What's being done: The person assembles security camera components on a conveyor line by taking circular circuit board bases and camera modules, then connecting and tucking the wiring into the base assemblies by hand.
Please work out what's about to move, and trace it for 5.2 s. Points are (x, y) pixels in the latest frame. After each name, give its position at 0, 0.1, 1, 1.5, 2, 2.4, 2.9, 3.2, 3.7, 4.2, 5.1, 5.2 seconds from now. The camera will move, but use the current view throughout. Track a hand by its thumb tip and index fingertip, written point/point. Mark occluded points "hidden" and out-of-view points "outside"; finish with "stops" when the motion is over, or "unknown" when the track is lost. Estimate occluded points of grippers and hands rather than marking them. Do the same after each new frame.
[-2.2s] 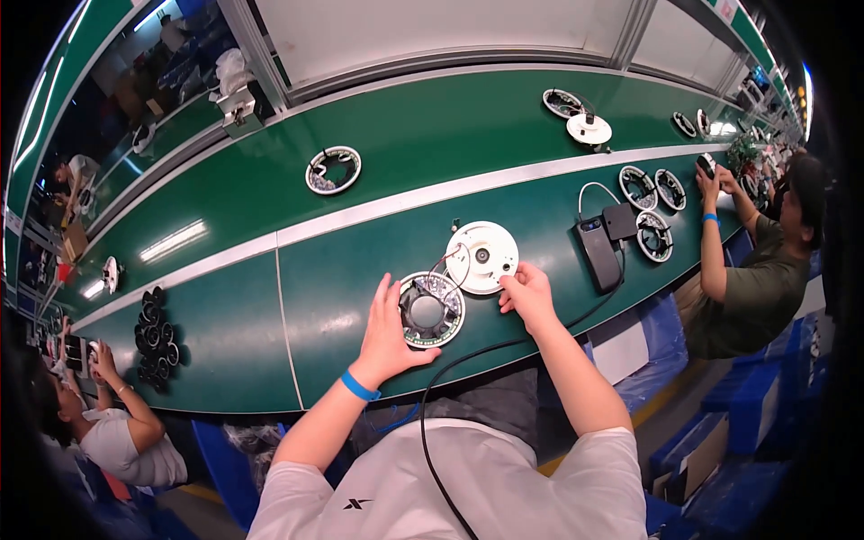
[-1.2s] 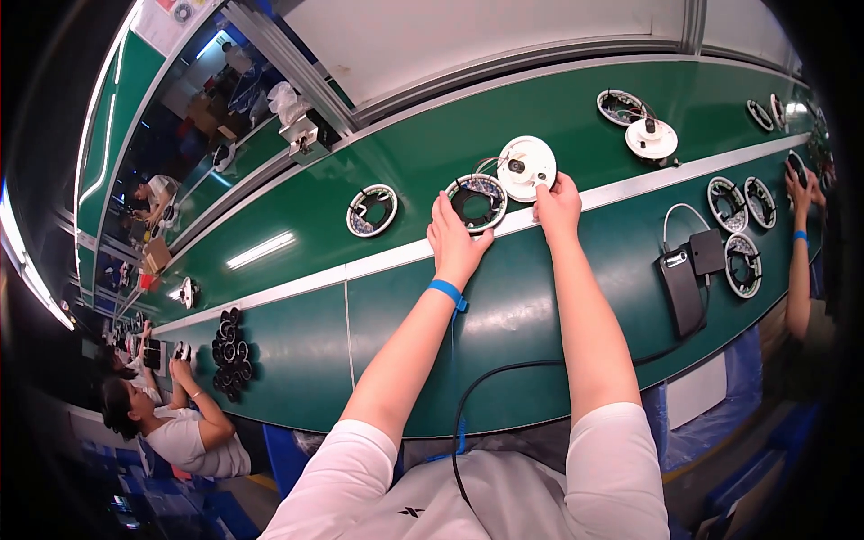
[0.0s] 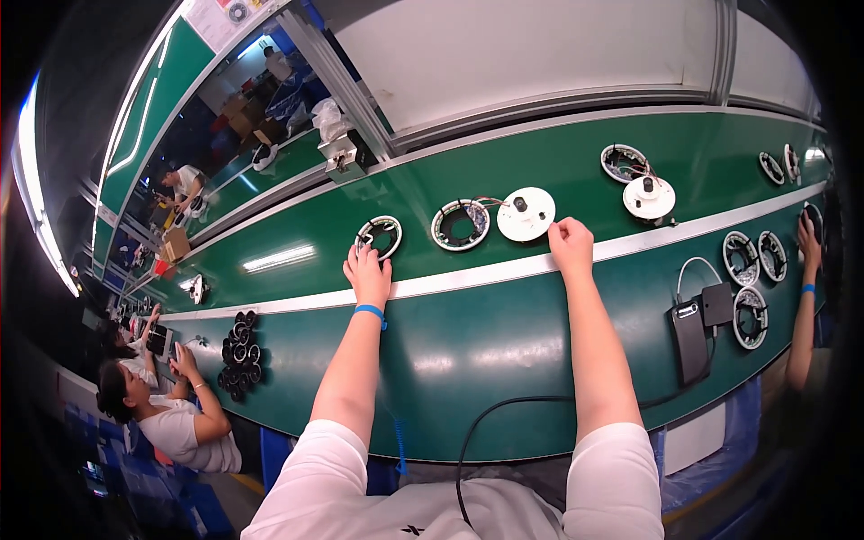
white ring base with circuit board: (378, 239) (383, 237) (489, 352) (535, 409) (564, 404) (578, 396) (581, 392) (590, 392) (585, 391) (604, 389) (606, 380) (609, 382)
left hand: (384, 262)/(374, 251) (389, 260)/(378, 247) (460, 365)/(466, 348) (456, 377)/(447, 350) (505, 425)/(512, 406) (509, 426)/(516, 408) (509, 423)/(514, 412) (515, 419)/(524, 405) (521, 417)/(529, 405) (542, 387)/(549, 374) (560, 371)/(560, 363) (560, 372)/(561, 364)
right hand: (551, 223)/(557, 233) (552, 226)/(558, 236) (563, 236)/(568, 241) (539, 353)/(538, 338) (549, 387)/(553, 366) (553, 386)/(558, 367) (554, 385)/(560, 366) (557, 383)/(563, 365) (561, 382)/(566, 361) (565, 380)/(571, 359) unknown

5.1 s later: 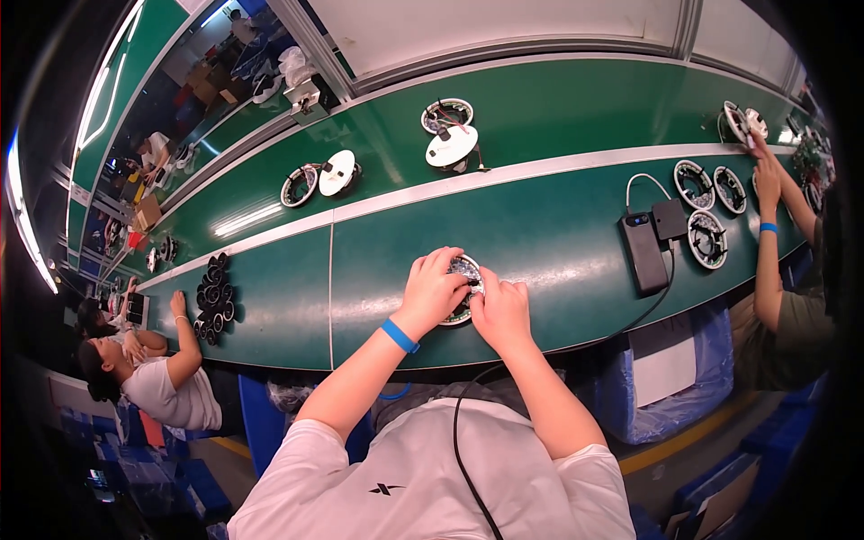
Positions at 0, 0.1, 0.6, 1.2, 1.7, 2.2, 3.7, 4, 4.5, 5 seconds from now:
white ring base with circuit board: (452, 288) (453, 289) (450, 283) (472, 288) (499, 292) (526, 278) (529, 266) (532, 267) stops
white disc camera module: hidden hidden hidden hidden hidden hidden (724, 309) (668, 237) (623, 265) (627, 275)
left hand: (465, 289)/(464, 280) (465, 290)/(465, 282) (462, 282)/(463, 275) (456, 287)/(463, 270) (488, 337)/(483, 257) (517, 322)/(509, 244) (514, 297)/(524, 226) (521, 298)/(530, 228) (518, 297)/(538, 225) (516, 297)/(541, 231)

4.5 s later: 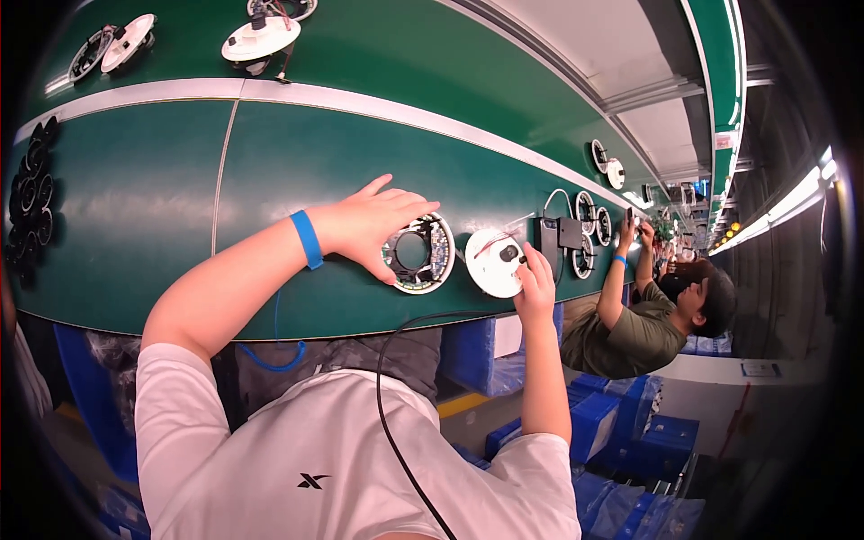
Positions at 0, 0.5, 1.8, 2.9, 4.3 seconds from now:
right hand: (519, 273)/(520, 267) (512, 296)/(518, 277) (473, 293)/(475, 283) (454, 236)/(456, 241) (453, 231)/(462, 239)

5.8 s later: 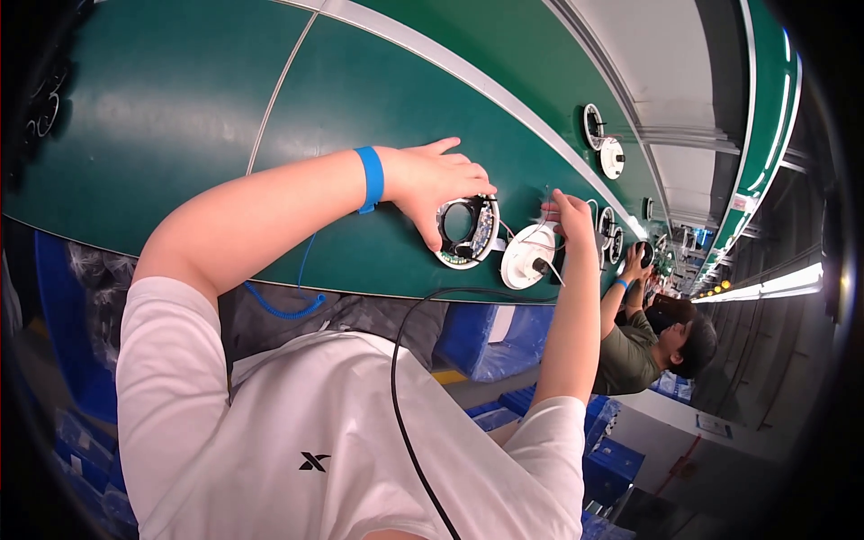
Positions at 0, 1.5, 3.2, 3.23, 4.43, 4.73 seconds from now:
white disc camera module: (528, 256) (520, 258) (512, 271) stops
right hand: (553, 192)/(550, 197) (548, 215)/(542, 219) (488, 215)/(495, 226) (488, 215)/(495, 225) (490, 219)/(494, 219) (497, 221)/(499, 213)

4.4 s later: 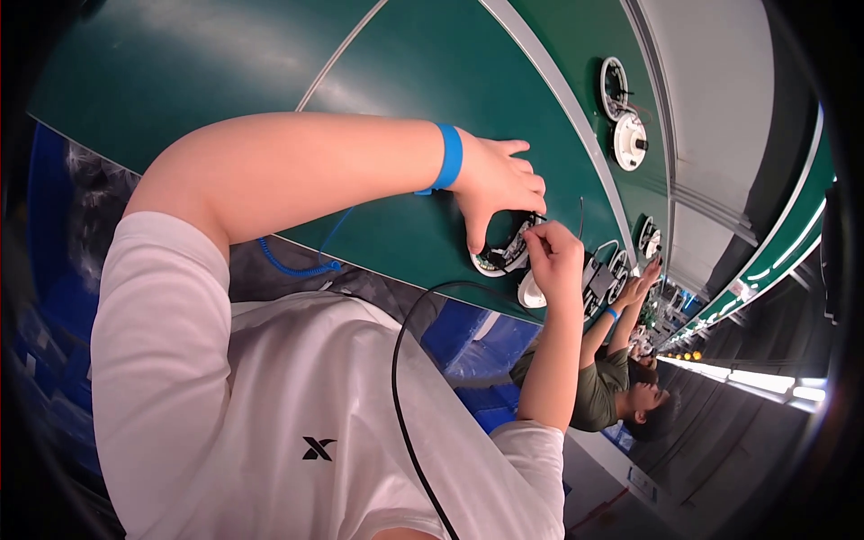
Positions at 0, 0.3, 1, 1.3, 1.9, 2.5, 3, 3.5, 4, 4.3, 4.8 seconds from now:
white disc camera module: (532, 289) (534, 289) (543, 277) (542, 280) (559, 271) (566, 270) (564, 267) (566, 259) (567, 246) stops
right hand: (528, 234)/(532, 235) (536, 239)/(539, 231) (526, 318)/(527, 316) (512, 316)/(514, 317) (514, 271)/(518, 268) (523, 245)/(525, 247) (515, 248)/(522, 250) stops

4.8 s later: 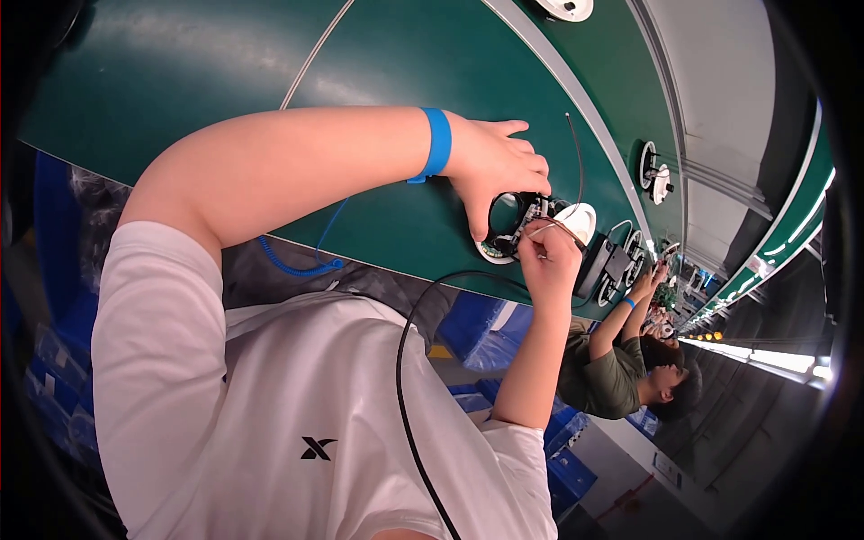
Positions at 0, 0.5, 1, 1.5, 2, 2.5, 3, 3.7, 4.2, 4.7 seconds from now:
white disc camera module: (576, 224) (577, 227) (577, 228) (573, 231) (574, 232) (567, 235) (561, 239) (565, 235) (570, 243) (572, 238)
right hand: (526, 236)/(533, 240) (525, 228)/(526, 234) (526, 228)/(527, 234) (522, 229)/(521, 236) (532, 207)/(528, 216) (524, 210)/(521, 221) (591, 151)/(593, 161) (665, 223)/(660, 215) (666, 270)/(663, 261) (530, 260)/(530, 260)

